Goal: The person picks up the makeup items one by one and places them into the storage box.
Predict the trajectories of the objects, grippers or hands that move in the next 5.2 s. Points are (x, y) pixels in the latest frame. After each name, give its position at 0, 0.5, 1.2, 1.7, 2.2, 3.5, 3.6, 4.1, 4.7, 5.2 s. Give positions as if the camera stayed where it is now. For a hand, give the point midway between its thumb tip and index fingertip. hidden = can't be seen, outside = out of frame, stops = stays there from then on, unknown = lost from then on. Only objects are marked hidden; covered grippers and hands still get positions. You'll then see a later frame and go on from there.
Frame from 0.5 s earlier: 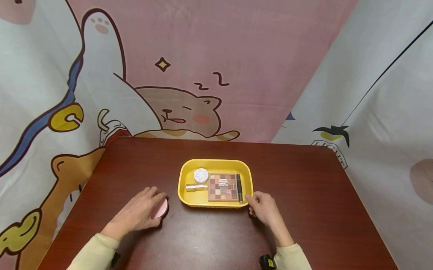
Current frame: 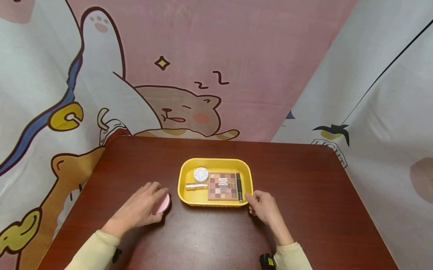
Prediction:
round pink compact: (161, 204) (163, 200) (164, 196) (169, 191) (176, 187) (190, 186) (190, 186) (194, 186) (197, 188) (197, 188)
left hand: (169, 202) (171, 197) (172, 194) (179, 189) (184, 187) (199, 186) (200, 186) (203, 186) (205, 189) (205, 191)

